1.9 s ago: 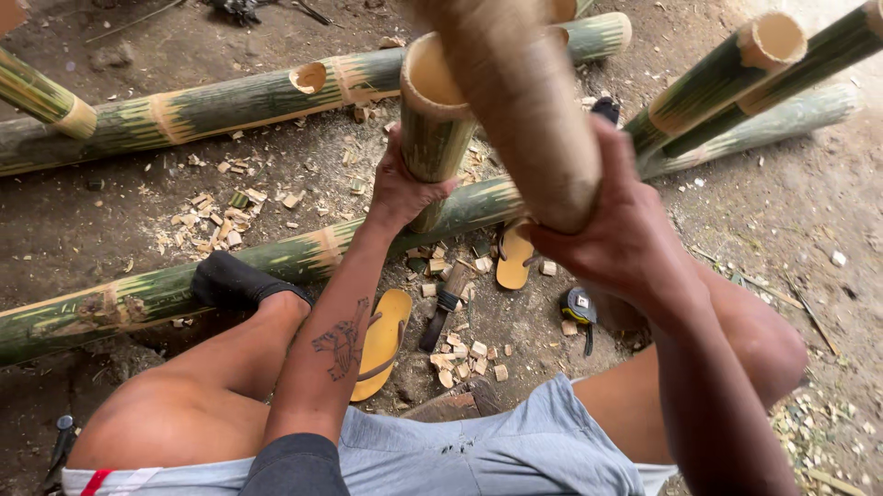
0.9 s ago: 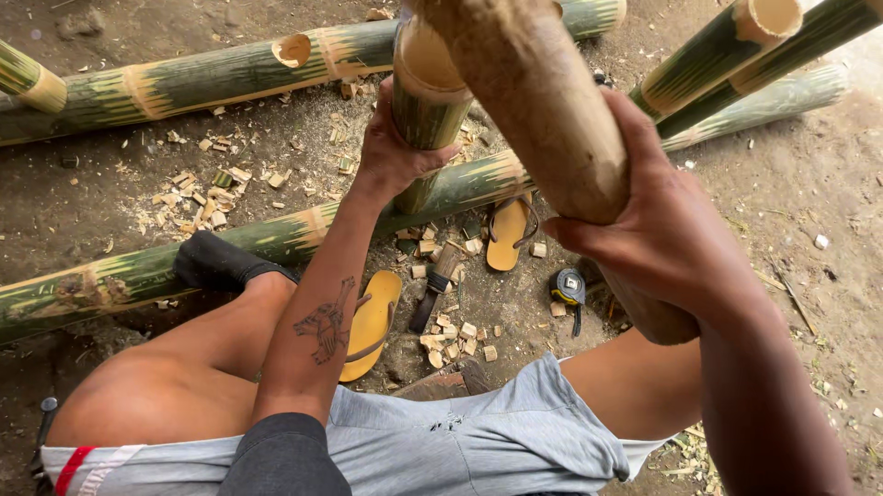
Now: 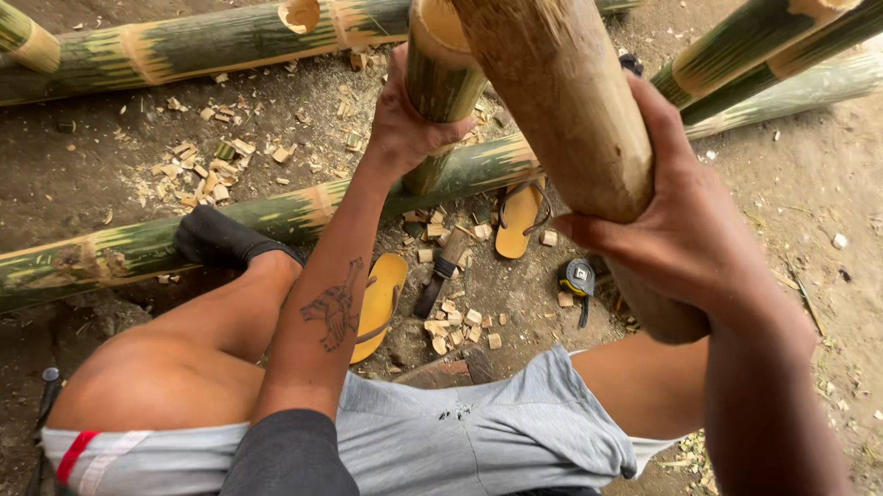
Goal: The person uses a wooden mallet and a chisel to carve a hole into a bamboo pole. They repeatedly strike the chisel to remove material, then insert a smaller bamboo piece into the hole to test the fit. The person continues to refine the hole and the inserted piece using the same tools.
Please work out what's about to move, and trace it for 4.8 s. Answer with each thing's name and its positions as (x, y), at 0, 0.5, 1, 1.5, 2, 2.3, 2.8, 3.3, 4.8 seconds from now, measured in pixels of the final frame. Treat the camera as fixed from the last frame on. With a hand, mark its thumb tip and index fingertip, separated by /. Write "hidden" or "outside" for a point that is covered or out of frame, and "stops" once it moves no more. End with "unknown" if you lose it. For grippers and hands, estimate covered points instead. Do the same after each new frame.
wooden log mallet: (573, 117) (499, 171) (506, 162) (485, 158) (433, 57) stops
short green bamboo piece: (441, 85) (443, 84) (443, 84) (443, 84) (443, 84) (436, 77) (445, 126) (448, 131) (489, 193)
long green bamboo pole with a carved hole: (414, 186) (414, 186) (414, 186) (414, 186) (414, 186) (391, 157) (403, 150) stops
left hand: (474, 126)/(444, 55) (440, 197)/(400, 169) (508, 252)/(499, 236) (504, 238)/(500, 217) (376, 154)/(369, 137) (487, 133)/(443, 55) (486, 171)/(473, 138) (462, 202)/(456, 141) (454, 197)/(430, 152)
right hand: (557, 229)/(628, 76) (490, 250)/(528, 212) (590, 107)/(583, 119) (568, 95)/(562, 97) (503, 197)/(519, 182) (487, 175)/(504, 168) (583, 44)/(541, 93) (422, 162)/(424, 167) (427, 166)/(429, 172)

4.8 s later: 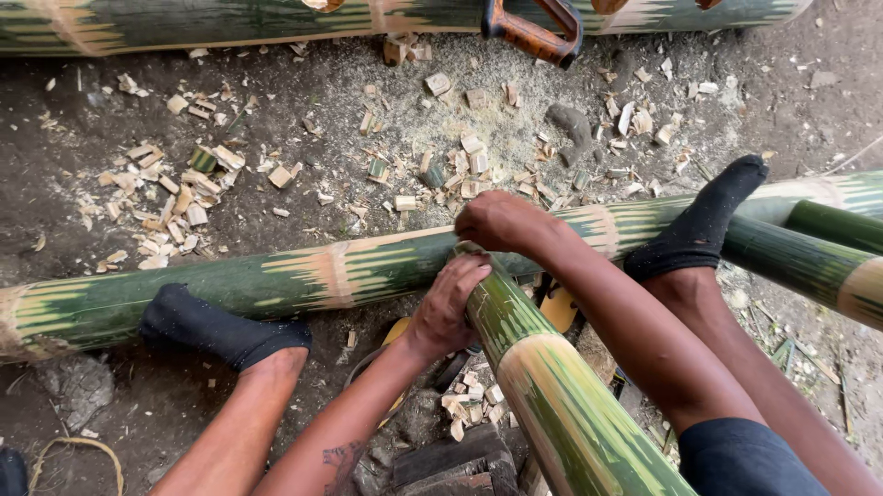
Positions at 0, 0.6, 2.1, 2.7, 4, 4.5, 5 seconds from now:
wooden log mallet: (593, 358) (593, 358) (593, 358) (593, 358) (539, 283) (542, 338) (558, 475)
short green bamboo piece: (559, 386) (547, 371) (353, 152) (317, 207) stops
wooden-handled chisel: (463, 339) (463, 339) (463, 339) (461, 319) (369, 202) (379, 211) hidden
small yellow pencil: hidden hidden (506, 276) (495, 338) stops
left hand: (496, 317)/(482, 270) (484, 293)/(464, 261) (382, 158)/(353, 87) (480, 329)/(463, 309) (362, 177)/(358, 165) (383, 203)/(383, 198) (402, 195)/(384, 169)
right hand: (462, 235)/(462, 239) (475, 236)/(468, 230) (507, 279)/(510, 270) (555, 319)/(602, 317) (501, 317)/(550, 230) (535, 331)/(583, 230) (525, 353)/(564, 242)

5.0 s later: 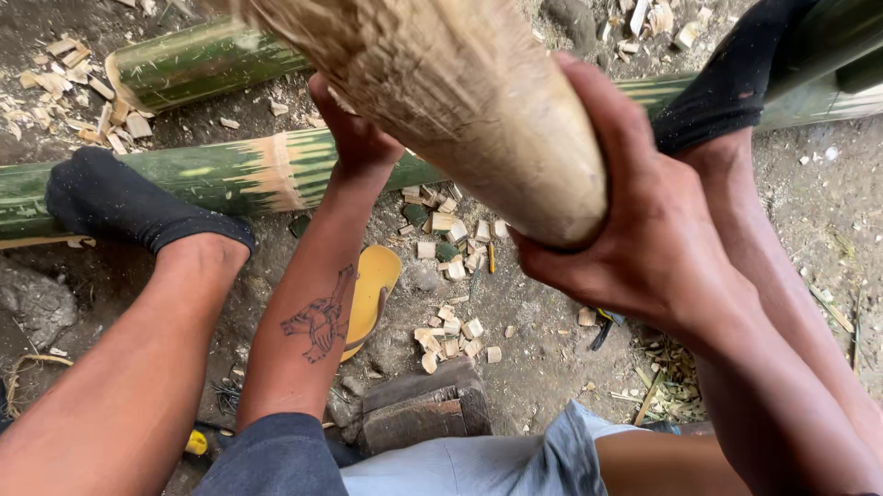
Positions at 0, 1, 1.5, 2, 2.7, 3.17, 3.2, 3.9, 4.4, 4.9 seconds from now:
wooden log mallet: (476, 117) (431, 115) (516, 145) (490, 139) (438, 129) (413, 116) (413, 108) (573, 142) (593, 141) (646, 133)
wooden-handled chisel: hidden hidden (344, 116) (366, 111) hidden hidden hidden (345, 106) (435, 77) (516, 127)
left hand: (390, 93)/(370, 61) (430, 76)/(422, 71) (345, 71)/(338, 66) (380, 86)/(377, 81) (396, 100)/(406, 99) (424, 75)/(420, 85) (425, 70)/(419, 78) (311, 34)/(317, 39) (488, 69)/(428, 26) (589, 111)/(568, 94)
right hand: (509, 234)/(556, 54) (483, 236)/(505, 78) (513, 255)/(585, 120) (509, 257)/(564, 112) (509, 258)/(535, 105) (485, 233)/(492, 53) (489, 229)/(496, 59) (540, 268)/(610, 167) (542, 263)/(612, 172) (570, 277)/(651, 194)

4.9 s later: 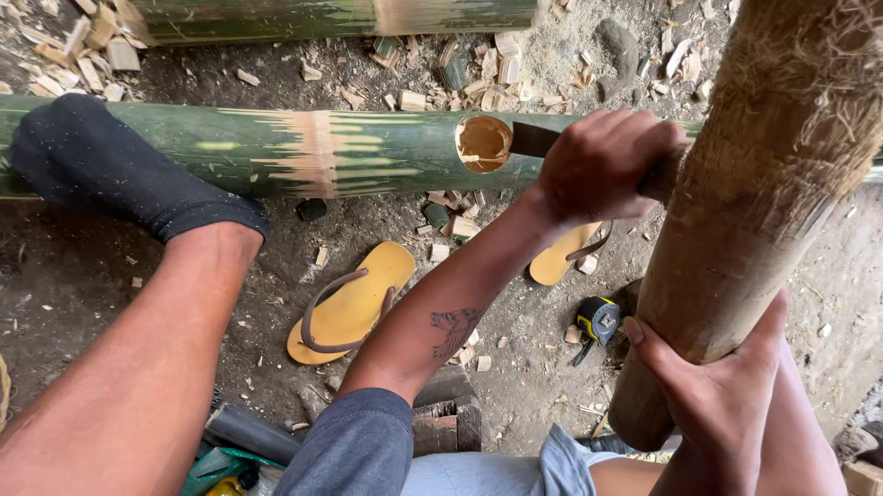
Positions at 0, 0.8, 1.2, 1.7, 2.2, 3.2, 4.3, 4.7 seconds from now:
wooden log mallet: (752, 207) (749, 208) (749, 212) (734, 201) (766, 244) (695, 185) (684, 198) (842, 260)
wooden-handled chisel: (607, 158) (606, 149) (612, 149) (587, 131) (598, 149) (571, 122) (563, 115) (624, 184)
left hand: (670, 161)/(668, 140) (684, 152)/(670, 130) (675, 130)/(658, 113) (658, 114)/(636, 96) (682, 156)/(656, 118) (656, 96)/(624, 80) (620, 64)/(603, 74) (701, 192)/(688, 184)
right hand: (633, 330)/(737, 267) (644, 348)/(747, 288) (630, 315)/(776, 240) (638, 329)/(786, 261) (659, 351)/(815, 307) (630, 305)/(763, 231) (627, 292)/(727, 217) (699, 384)/(827, 325)

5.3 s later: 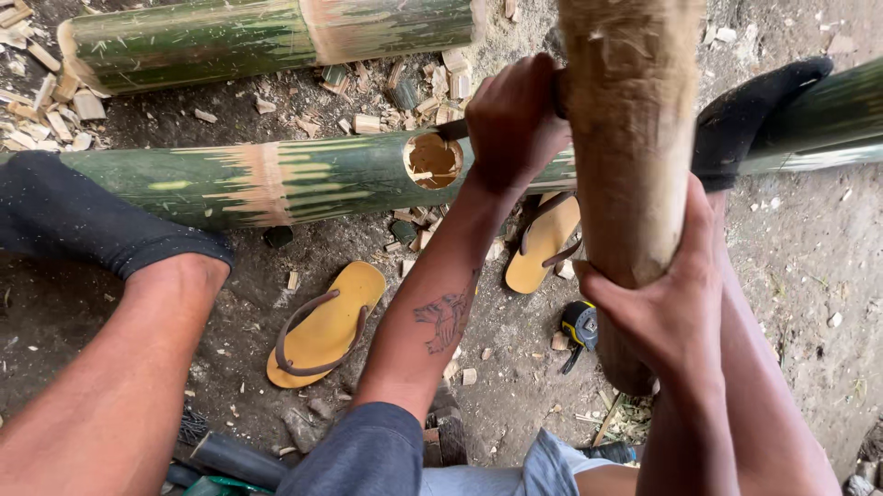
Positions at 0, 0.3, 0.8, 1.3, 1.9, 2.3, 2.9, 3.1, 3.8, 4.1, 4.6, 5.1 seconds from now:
wooden log mallet: (632, 158) (682, 158) (626, 152) (659, 181) (652, 173) (597, 158) (456, 123) (582, 154) (569, 152) (657, 157) (662, 204) (643, 190)
wooden-handled chisel: (510, 113) (509, 99) (505, 92) (396, 71) (389, 84) (395, 92) (415, 105) (421, 108) (416, 96) (432, 85) (426, 95) (425, 99)
left hand: (579, 82)/(544, 90) (571, 51)/(545, 65) (565, 47)/(544, 65) (393, 16)/(389, 13) (413, 53)/(397, 42) (426, 62)/(403, 46) (447, 90)/(429, 69) (440, 99)/(428, 80) (444, 64)/(436, 58) (451, 68)/(439, 54) (444, 71)/(433, 57) (465, 68)/(450, 57)
right hand: (590, 274)/(690, 174) (585, 252)/(723, 152) (578, 234)/(668, 146) (586, 286)/(693, 193) (581, 298)/(721, 145) (558, 286)/(696, 110) (529, 249)/(566, 72) (581, 300)/(686, 143) (543, 254)/(679, 68) (560, 225)/(713, 24) (610, 302)/(746, 195) (569, 266)/(756, 91)

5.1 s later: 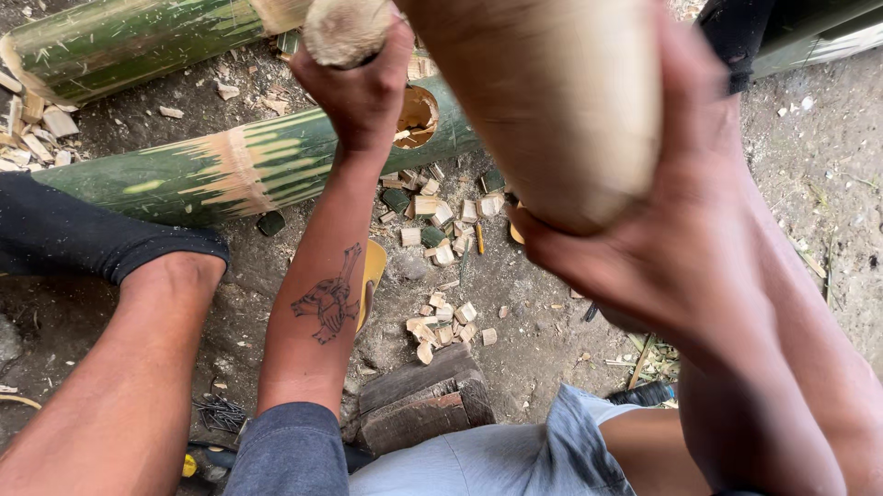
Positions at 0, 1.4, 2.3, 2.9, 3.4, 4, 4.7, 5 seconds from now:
wooden log mallet: (552, 96) (568, 109) (570, 217) (544, 233) (558, 199) (556, 203) (551, 176) (556, 190)
short green bamboo piece: (207, 21) (207, 21) (207, 21) (207, 21) (207, 21) (207, 21) outside outside
wooden-handled chisel: (362, 58) hidden (388, 126) (398, 111) (459, 270) (467, 274) stops
right hand: (513, 194)/outside (519, 191)/outside (547, 323)/(607, 246) (527, 316)/(583, 241) (536, 291)/(574, 224) (533, 287)/(576, 219) (527, 270)/(581, 207) (529, 271)/(582, 213)

